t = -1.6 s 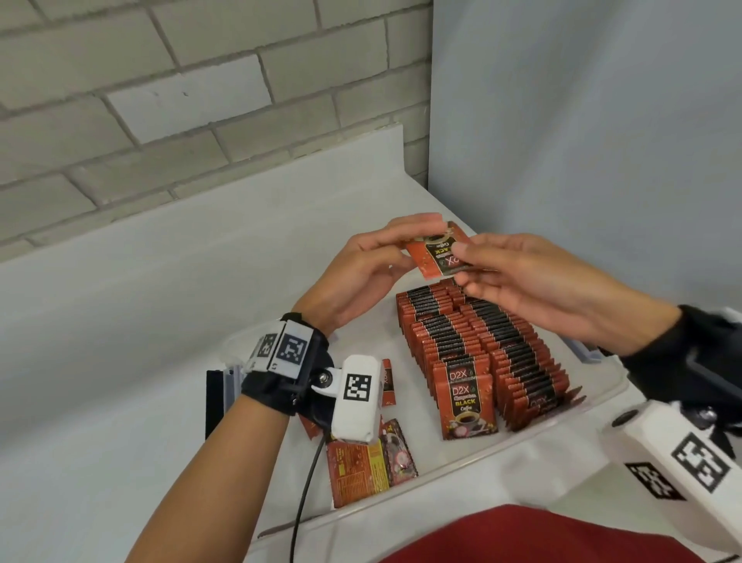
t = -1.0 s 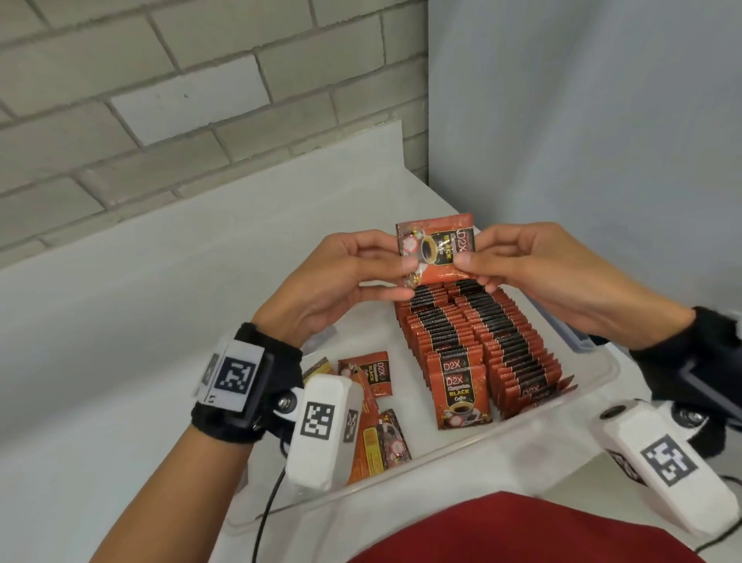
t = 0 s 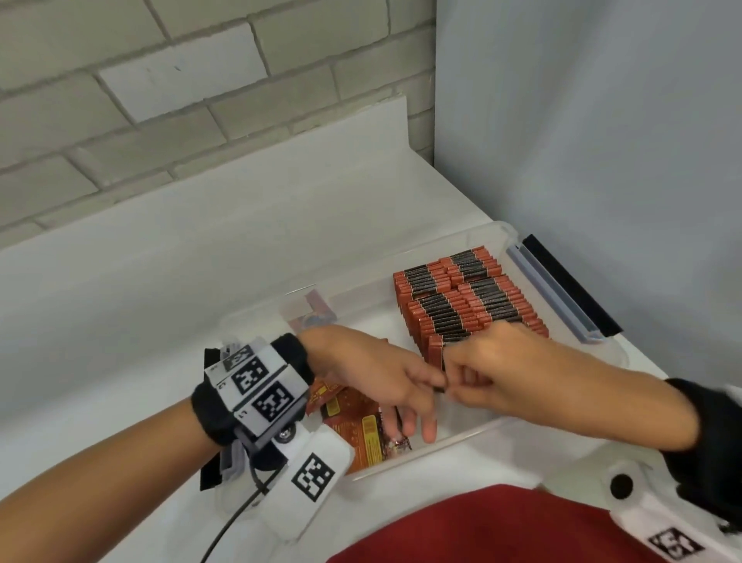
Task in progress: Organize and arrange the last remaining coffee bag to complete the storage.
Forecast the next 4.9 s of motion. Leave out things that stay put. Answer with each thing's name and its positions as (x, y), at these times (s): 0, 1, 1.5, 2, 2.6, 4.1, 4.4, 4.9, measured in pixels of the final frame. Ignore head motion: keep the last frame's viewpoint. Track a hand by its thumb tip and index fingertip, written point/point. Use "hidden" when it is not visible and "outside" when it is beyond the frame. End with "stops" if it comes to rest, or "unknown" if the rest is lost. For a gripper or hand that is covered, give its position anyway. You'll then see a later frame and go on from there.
red coffee sachet: (452, 354) (451, 354) (449, 354) (450, 355) (451, 366) (441, 366) stops
bunch of coffee sachets: (357, 424) (357, 424) (357, 424) (357, 424) (357, 424) (332, 418) (325, 422) (329, 425)
left hand: (429, 409)/(464, 415) (370, 330)/(440, 277) (360, 329)/(387, 299) (399, 341)/(438, 286) (422, 390)/(457, 353) (298, 492)/(358, 356) (322, 441)/(351, 337) (319, 443)/(345, 345)
right hand: (439, 393)/(452, 390) (429, 375)/(445, 385) (430, 377)/(451, 391) (434, 377)/(451, 391) (444, 369)/(463, 385) (366, 422)/(348, 344) (366, 431)/(358, 359) (361, 440)/(357, 349)

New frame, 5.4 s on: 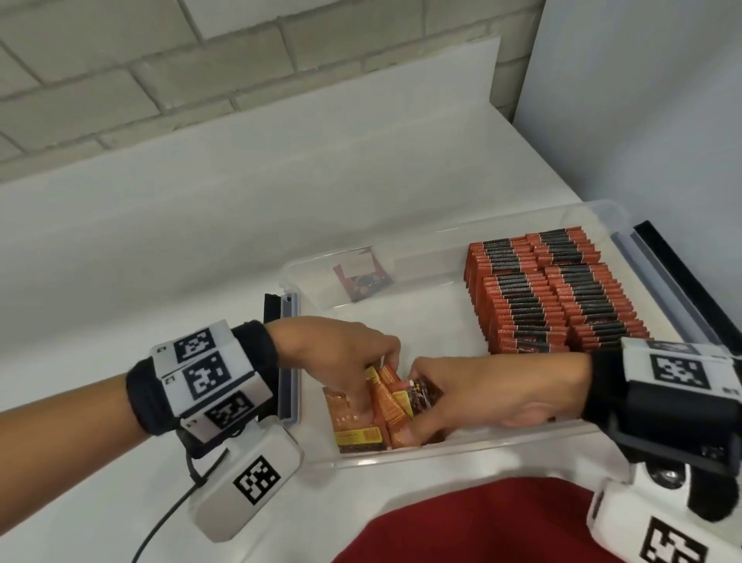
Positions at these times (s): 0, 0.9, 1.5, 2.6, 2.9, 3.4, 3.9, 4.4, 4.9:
bunch of coffee sachets: (383, 409) (454, 149) (432, 135) (441, 130) (441, 130) (452, 114) (431, 137) (438, 159) (438, 160)
left hand: (377, 413)/(392, 373) (437, 118)/(475, 129) (410, 132)/(421, 101) (419, 134)/(418, 120) (409, 130)/(411, 116) (424, 141)/(422, 116) (444, 155)/(460, 128) (450, 169)/(455, 159) (424, 111)/(459, 143)
right hand: (408, 441)/(400, 419) (446, 176)/(433, 122) (444, 142)/(441, 106) (460, 134)/(459, 128) (455, 138)/(459, 128) (472, 119)/(473, 106) (436, 150)/(425, 139) (423, 219)/(378, 156) (416, 221)/(401, 95)

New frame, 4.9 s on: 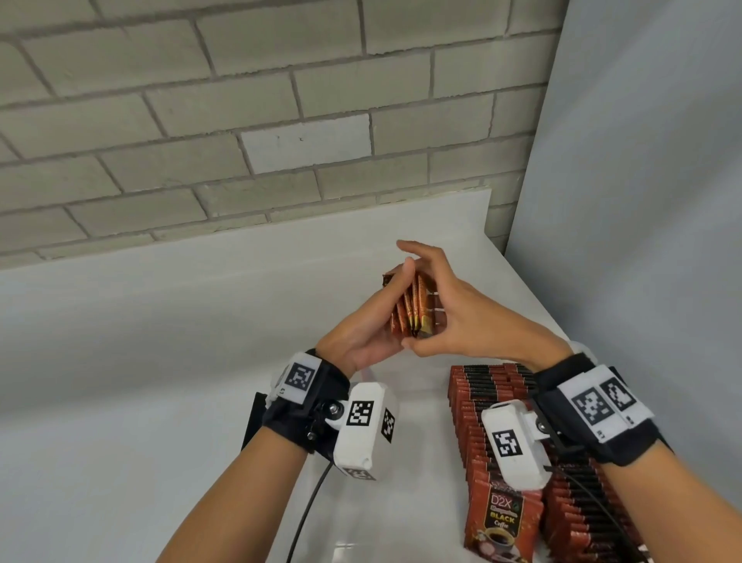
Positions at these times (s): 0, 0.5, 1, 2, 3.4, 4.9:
bunch of coffee sachets: (414, 304) (412, 299) (390, 292) (372, 275) (430, 300) (457, 329)
red coffee sachet: hidden hidden (425, 266) (420, 267) (509, 547) (515, 551)
left hand: (411, 258)/(442, 281) (428, 288)/(440, 285) (393, 248)/(420, 252) (399, 268)/(393, 233) (453, 302)/(457, 258) (494, 325)/(507, 285)
right hand: (399, 344)/(393, 245) (389, 340)/(396, 257) (436, 256)/(438, 240) (430, 277)/(438, 280) (499, 511)/(512, 517) (568, 342)/(549, 339)

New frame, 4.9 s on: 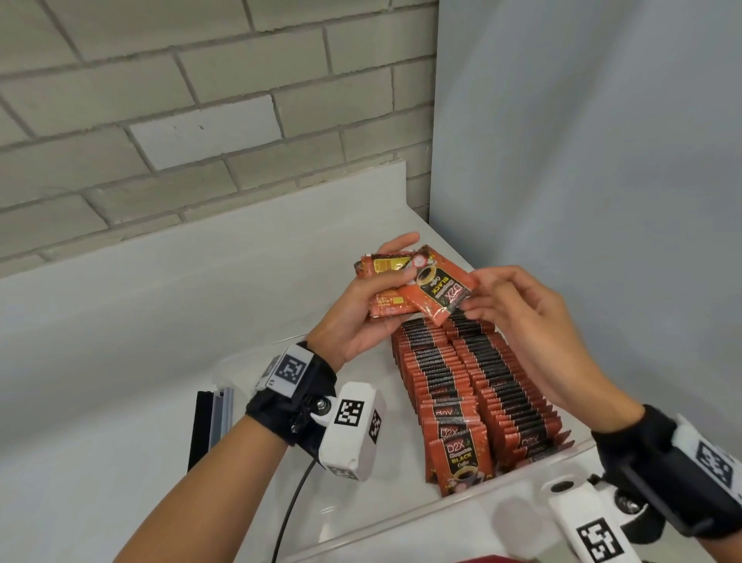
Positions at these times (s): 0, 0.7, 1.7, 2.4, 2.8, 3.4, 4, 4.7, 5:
bunch of coffee sachets: (386, 287) (383, 276) (381, 276) (391, 301) (404, 300) (397, 291) (392, 288) (384, 279) (387, 279)
red coffee sachet: (436, 283) (443, 366) (464, 466) (466, 464) (466, 464) (466, 464) (466, 464) hidden hidden
red coffee sachet: hidden hidden hidden (424, 296) (445, 264) (439, 275) (447, 278) (466, 471) (464, 469)
left hand: (417, 276)/(423, 238) (391, 249)/(404, 238) (389, 258)/(403, 238) (428, 286)/(437, 253) (419, 255)/(448, 264) (441, 301)/(443, 261) (434, 289)/(438, 253) (396, 269)/(409, 245) (402, 270)/(412, 242)
right hand: (479, 277)/(465, 279) (470, 347)/(459, 347) (454, 440)/(453, 439) (449, 314)/(448, 305) (474, 286)/(471, 277) (473, 286)/(473, 270) (480, 293)/(467, 284) (475, 457)/(473, 457) (469, 454)/(473, 456)

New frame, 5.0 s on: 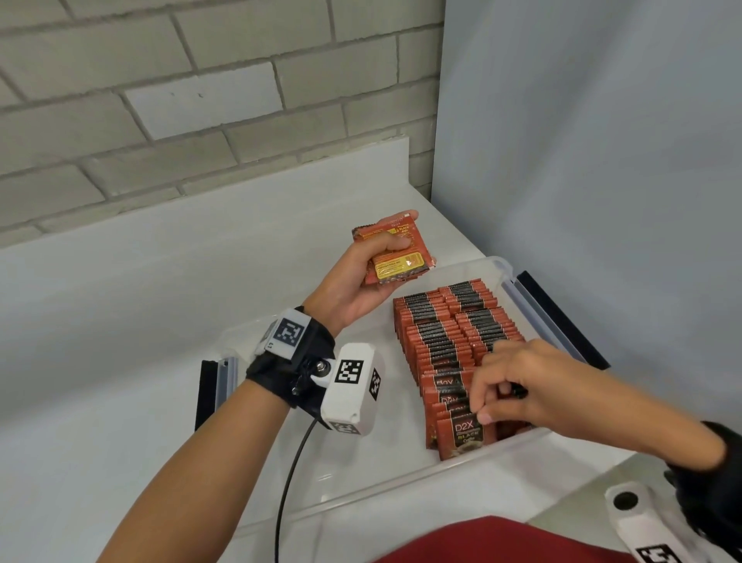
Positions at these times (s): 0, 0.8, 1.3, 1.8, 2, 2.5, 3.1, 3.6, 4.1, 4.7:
bunch of coffee sachets: (392, 252) (411, 275) (423, 290) (402, 249) (397, 245) (393, 250) (393, 248) (393, 250) (390, 255) (406, 268)
red coffee sachet: hidden (434, 274) (466, 271) (452, 281) (450, 274) (461, 269) (471, 434) stops
red coffee sachet: hidden hidden hidden hidden hidden hidden hidden hidden (412, 250) (445, 249)
left hand: (408, 242)/(418, 215) (446, 269)/(452, 248) (427, 228)/(462, 262) (440, 259)/(446, 228) (434, 251)/(435, 216) (416, 225)/(425, 215) (405, 223)/(419, 218) (406, 230)/(420, 220) (418, 238)/(424, 229) (439, 243)/(449, 237)
right hand: (471, 421)/(475, 423) (461, 302)/(464, 282) (473, 285)/(475, 279) (488, 262)/(468, 253) (461, 297)/(446, 277) (486, 288)/(480, 287) (473, 412)/(462, 421) (478, 425)/(484, 426) (474, 412)/(468, 414) (477, 251)/(479, 241)

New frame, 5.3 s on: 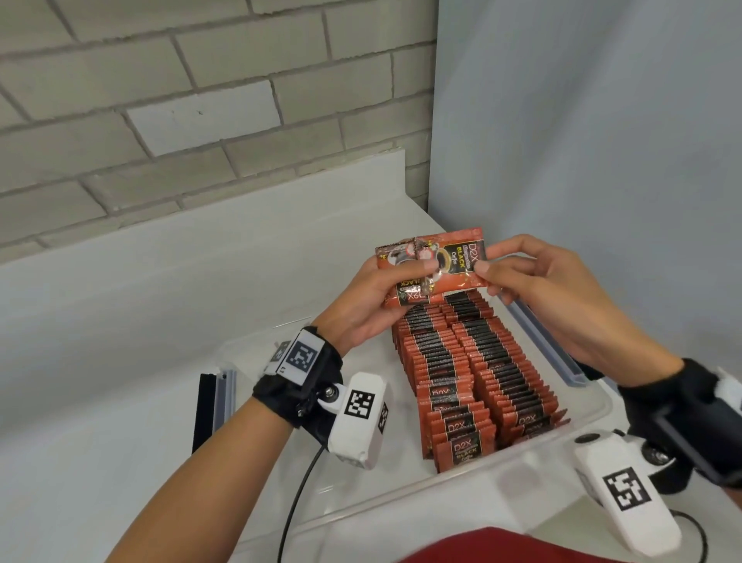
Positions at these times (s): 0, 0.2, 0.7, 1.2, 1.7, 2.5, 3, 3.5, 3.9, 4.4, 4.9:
bunch of coffee sachets: (401, 275) (404, 270) (402, 269) (401, 268) (439, 262) (488, 435) (471, 458) stops
red coffee sachet: (451, 261) (473, 288) (465, 453) (467, 452) (473, 455) hidden hidden hidden hidden hidden hidden
left hand: (443, 268)/(446, 253) (417, 248)/(432, 243) (411, 248)/(420, 249) (409, 249)/(416, 249) (429, 251)/(433, 244) (393, 322)/(399, 367) (426, 353)/(464, 401) (433, 357)/(463, 405) (422, 339)/(454, 375) (405, 315)/(435, 355) (393, 296)/(426, 323)
right hand: (478, 261)/(478, 255) (506, 278)/(498, 271) (470, 441)/(459, 443) (471, 441)/(468, 446) (467, 307)/(471, 291) (512, 422)/(501, 422) (484, 441)/(466, 444) (469, 419)/(455, 430) (455, 394)/(423, 346) (439, 381)/(424, 334) (464, 358)/(443, 316)

